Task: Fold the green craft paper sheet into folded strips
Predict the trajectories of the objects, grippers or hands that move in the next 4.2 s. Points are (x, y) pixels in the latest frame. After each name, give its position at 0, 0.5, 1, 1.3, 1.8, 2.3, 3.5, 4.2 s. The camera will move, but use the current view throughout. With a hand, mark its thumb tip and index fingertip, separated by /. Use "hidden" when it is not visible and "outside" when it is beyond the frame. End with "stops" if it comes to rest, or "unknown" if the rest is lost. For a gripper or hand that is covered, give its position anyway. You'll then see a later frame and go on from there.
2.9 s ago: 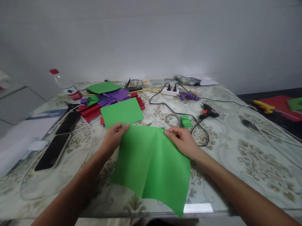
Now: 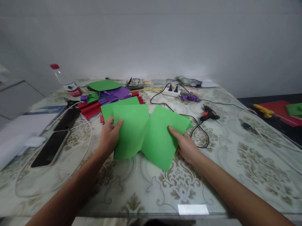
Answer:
green craft paper sheet: (130, 131) (130, 131) (130, 128) (131, 126) (128, 123) (125, 120) (142, 140) (143, 150)
green craft paper sheet: (164, 136) (165, 137) (163, 136) (166, 131) (168, 128) (167, 126) stops
left hand: (123, 120)/(120, 123) (118, 118)/(113, 126) unknown
right hand: (168, 127)/(166, 125) (173, 126)/(169, 124) (166, 133)/(163, 128) (169, 128)/(168, 126) (171, 126)/(170, 125) (166, 132)/(168, 126) (168, 130)/(168, 127) (159, 137)/(160, 136)

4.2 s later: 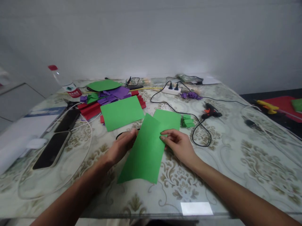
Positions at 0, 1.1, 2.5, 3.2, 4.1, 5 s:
green craft paper sheet: (144, 151) (141, 159) (132, 182) stops
left hand: (136, 129)/(143, 141) (154, 151)/(155, 139) (153, 152)/(152, 152) stops
right hand: (160, 137)/(161, 136) (161, 139)/(160, 132) (155, 155)/(154, 147) (156, 155)/(154, 147) stops

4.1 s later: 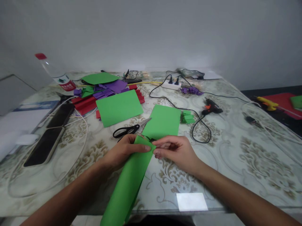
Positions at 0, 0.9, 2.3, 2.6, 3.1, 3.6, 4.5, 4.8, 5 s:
green craft paper sheet: (128, 181) (128, 181) (128, 181) (130, 183) (133, 184) (137, 184) stops
left hand: (151, 150)/(151, 150) (151, 149)/(151, 149) (151, 150)/(149, 147) (153, 149)/(149, 141) (153, 149)/(147, 143) (153, 146)/(148, 143) (155, 148)/(150, 149) stops
right hand: (154, 153)/(153, 145) (154, 154)/(153, 144) (154, 156)/(153, 144) (155, 152)/(153, 143) (154, 151)/(152, 143) (154, 147)/(155, 150) (154, 146)/(155, 150) stops

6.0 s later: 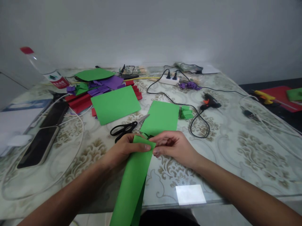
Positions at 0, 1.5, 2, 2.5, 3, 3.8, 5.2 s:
green craft paper sheet: (133, 181) (134, 175) (134, 175) (134, 172) (134, 181) (135, 137) (171, 174)
left hand: (152, 148)/(150, 149) (140, 131)/(139, 138) (141, 129)/(141, 134) (143, 131)/(142, 137) (152, 145)/(148, 150) (122, 118)/(121, 118) (151, 145)/(152, 137)
right hand: (152, 153)/(150, 142) (154, 139)/(158, 147) (153, 139)/(157, 146) (155, 136)/(158, 142) (152, 142)/(156, 147) (160, 139)/(164, 141) (152, 141)/(152, 135)

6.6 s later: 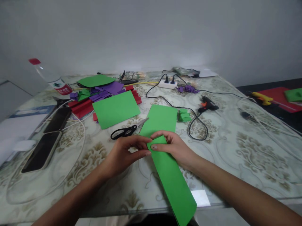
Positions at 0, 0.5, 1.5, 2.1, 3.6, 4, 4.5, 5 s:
green craft paper sheet: (172, 178) (172, 178) (162, 168) (161, 185) (138, 171) (138, 170) (150, 174) (147, 173)
left hand: (150, 153)/(152, 142) (147, 148)/(148, 138) (141, 137)/(136, 147) (151, 150)/(147, 154) (138, 179)/(143, 161) (124, 169)/(125, 154) (131, 181)/(131, 163) (131, 179)/(129, 163)
right hand: (151, 148)/(151, 138) (151, 147)/(151, 138) (154, 136)/(155, 145) (144, 158)/(154, 163) (149, 190)/(142, 171) (147, 191)/(141, 172) (137, 191)/(134, 169) (162, 185)/(159, 162)

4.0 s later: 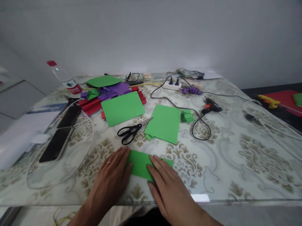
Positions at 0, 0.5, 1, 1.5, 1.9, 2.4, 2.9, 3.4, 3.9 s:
green craft paper sheet: (143, 165) (155, 170) (151, 168) (150, 169) (155, 168) stops
left hand: (130, 164)/(131, 150) (137, 175)/(137, 158) (137, 173)/(135, 158) (165, 177)/(170, 161) (150, 172)/(152, 158) (138, 171)/(140, 158) stops
right hand: (152, 184)/(146, 167) (142, 184)/(139, 164) (165, 180)/(163, 159) (173, 180)/(166, 159) (171, 179)/(166, 158) (164, 176)/(158, 158) (148, 184)/(141, 164) (161, 182)/(159, 161) (173, 179)/(170, 162)

